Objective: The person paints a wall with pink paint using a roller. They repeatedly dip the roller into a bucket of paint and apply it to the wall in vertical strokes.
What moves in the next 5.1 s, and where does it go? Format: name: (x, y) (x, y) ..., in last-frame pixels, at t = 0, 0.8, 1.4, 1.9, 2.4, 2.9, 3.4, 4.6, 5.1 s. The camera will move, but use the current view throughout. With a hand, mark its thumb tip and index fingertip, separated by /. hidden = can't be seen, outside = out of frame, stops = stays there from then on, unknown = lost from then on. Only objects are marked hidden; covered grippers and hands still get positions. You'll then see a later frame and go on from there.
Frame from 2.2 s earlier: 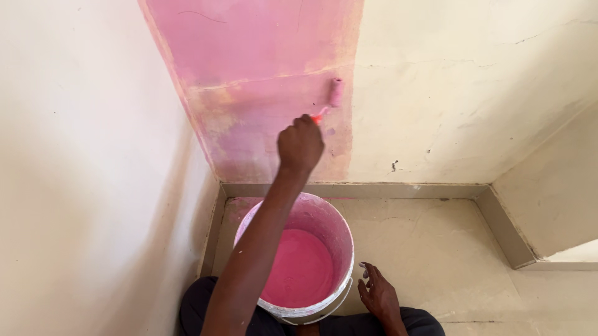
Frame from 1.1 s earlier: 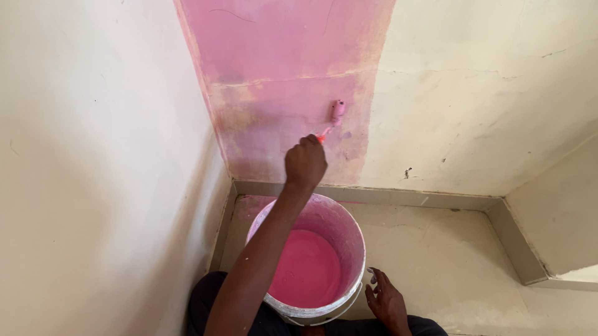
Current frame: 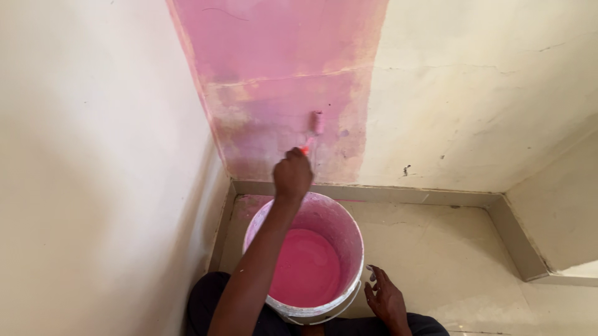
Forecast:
small paint roller with orange handle: (309, 141) (219, 142) (323, 200) (321, 268) (315, 247) (309, 281) (351, 259) stops
white bucket of pink paint: (304, 256) (304, 256) (304, 256) (316, 262) (318, 263) (320, 263) (315, 262) (310, 263) (309, 262)
left hand: (300, 161)/(295, 157) (219, 157)/(210, 163) (315, 225)/(329, 220) (275, 206)/(278, 199) (283, 215)/(287, 205) (284, 214)/(287, 204) (280, 214)/(283, 204) (275, 214)/(278, 204) (274, 214)/(278, 204)
right hand: (366, 284)/(370, 265) (385, 272)/(392, 259) (304, 252)/(311, 237) (334, 277)/(336, 265) (323, 258)/(323, 254) (312, 281)/(320, 276) (370, 280)/(377, 269) (366, 282)/(369, 267) (365, 281)/(368, 268)

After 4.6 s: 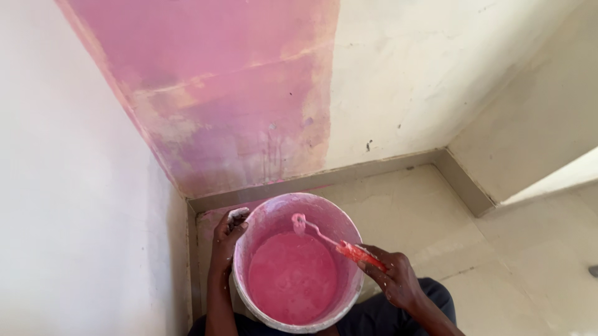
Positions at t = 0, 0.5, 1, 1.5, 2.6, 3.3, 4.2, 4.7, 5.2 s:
small paint roller with orange handle: (337, 245) (336, 246) (339, 243) (340, 238) (215, 108) (240, 122) (284, 143) (239, 147) (270, 139)
white bucket of pink paint: (298, 262) (297, 262) (301, 260) (308, 258) (315, 248) (316, 247) (317, 258) stops
left hand: (246, 223)/(246, 211) (244, 223)/(245, 211) (248, 222)/(248, 211) (253, 220)/(255, 210) (265, 220)/(266, 209) (266, 221)/(268, 209) (262, 223)/(264, 212) stops
right hand: (361, 264)/(358, 248) (360, 264)/(357, 250) (365, 257)/(356, 249) (376, 240)/(362, 246) (245, 124)/(244, 98) (265, 136)/(262, 111) (302, 157)/(304, 138) (263, 161)/(265, 141) (288, 154)/(294, 139)

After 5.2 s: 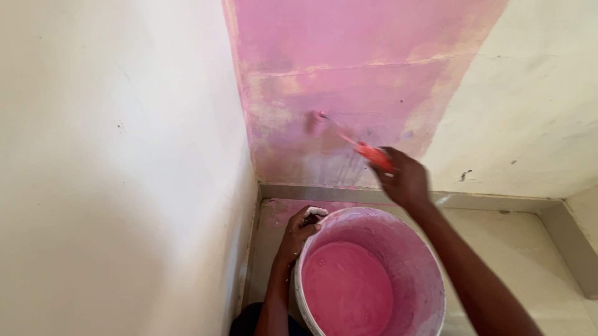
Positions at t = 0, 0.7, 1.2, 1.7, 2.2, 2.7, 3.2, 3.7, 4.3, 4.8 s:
small paint roller with orange handle: (353, 143) (415, 152) (321, 156) (349, 155) (338, 152) (346, 143) (404, 168) (300, 101) (375, 153) (267, 111)
right hand: (368, 163)/(379, 149) (431, 173)/(444, 161) (342, 171)/(346, 153) (368, 171)/(375, 153) (354, 169)/(362, 155) (361, 164)/(373, 153) (409, 190)/(422, 189) (320, 127)/(334, 117) (384, 178)/(399, 175) (270, 149)/(286, 150)

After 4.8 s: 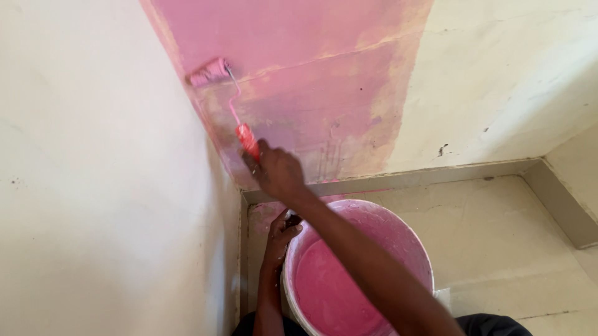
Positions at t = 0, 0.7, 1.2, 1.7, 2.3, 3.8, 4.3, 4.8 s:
small paint roller with orange handle: (236, 118) (230, 113) (241, 178) (228, 114) (247, 135) (364, 135) outside outside
white bucket of pink paint: (358, 273) (362, 270) (365, 269) (365, 268) (365, 268) (356, 266) (351, 262) (349, 263)
right hand: (246, 156)/(263, 154) (223, 152)/(233, 159) (230, 201)/(237, 216) (224, 154)/(233, 161) (242, 165)/(245, 168) (365, 160)/(374, 165) (416, 14)/(411, 14) outside

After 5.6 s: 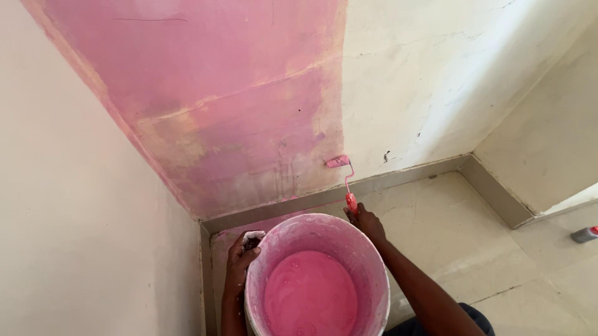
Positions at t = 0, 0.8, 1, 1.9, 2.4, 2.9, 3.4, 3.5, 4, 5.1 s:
small paint roller with orange handle: (349, 189) (328, 150) (353, 178) (318, 183) (350, 182) (289, 191) (377, 188) (366, 191) (328, 194) (246, 199)
white bucket of pink paint: (318, 281) (320, 280) (322, 280) (327, 282) (325, 279) (326, 279) (323, 280) (321, 281) (321, 281) (331, 274)
left hand: (259, 249)/(262, 235) (262, 246)/(266, 233) (264, 247)/(267, 233) (267, 249)/(271, 236) (265, 250)/(270, 237) (266, 252)/(270, 239) (264, 252)/(267, 238) (262, 253)/(266, 238) (261, 253)/(265, 239) (273, 249)/(276, 236)
right hand: (345, 207)/(358, 211) (337, 177)/(350, 166) (362, 197)/(374, 192) (336, 189)/(343, 177) (363, 195)/(370, 182) (311, 200)/(314, 184) (390, 199)/(397, 187) (381, 200)/(386, 187) (344, 200)/(349, 186) (249, 198)/(258, 191)

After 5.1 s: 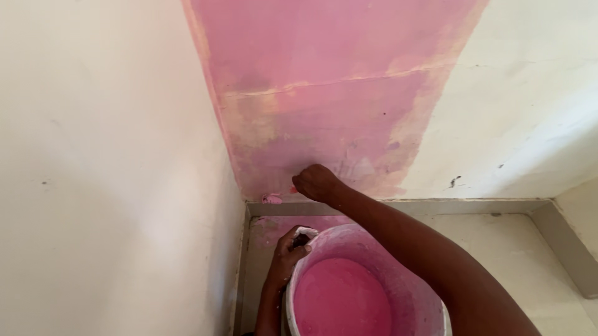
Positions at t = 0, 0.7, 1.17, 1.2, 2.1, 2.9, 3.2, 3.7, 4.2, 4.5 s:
small paint roller with orange handle: (291, 190) (311, 135) (266, 181) (265, 177) (275, 128) (354, 181) (327, 214) (391, 206) (359, 286) (346, 280)
white bucket of pink paint: (364, 289) (368, 288) (369, 286) (369, 286) (366, 286) (351, 298) (348, 296) (349, 295) (359, 299) (364, 294)
left hand: (309, 247)/(315, 235) (315, 244)/(318, 232) (316, 246)/(320, 234) (316, 245)/(320, 234) (314, 242)/(317, 232) (301, 241)/(306, 230) (295, 245)/(300, 234) (298, 245)/(305, 233) (305, 241)/(310, 232) (312, 239)/(315, 230)
right hand: (293, 189)/(303, 185) (332, 138)/(327, 122) (270, 176)/(270, 176) (273, 171)/(274, 172) (300, 139)/(310, 121) (367, 202)/(382, 184) (355, 211)/(362, 193) (405, 219)/(420, 206) (376, 285)/(372, 273) (356, 281)/(359, 280)

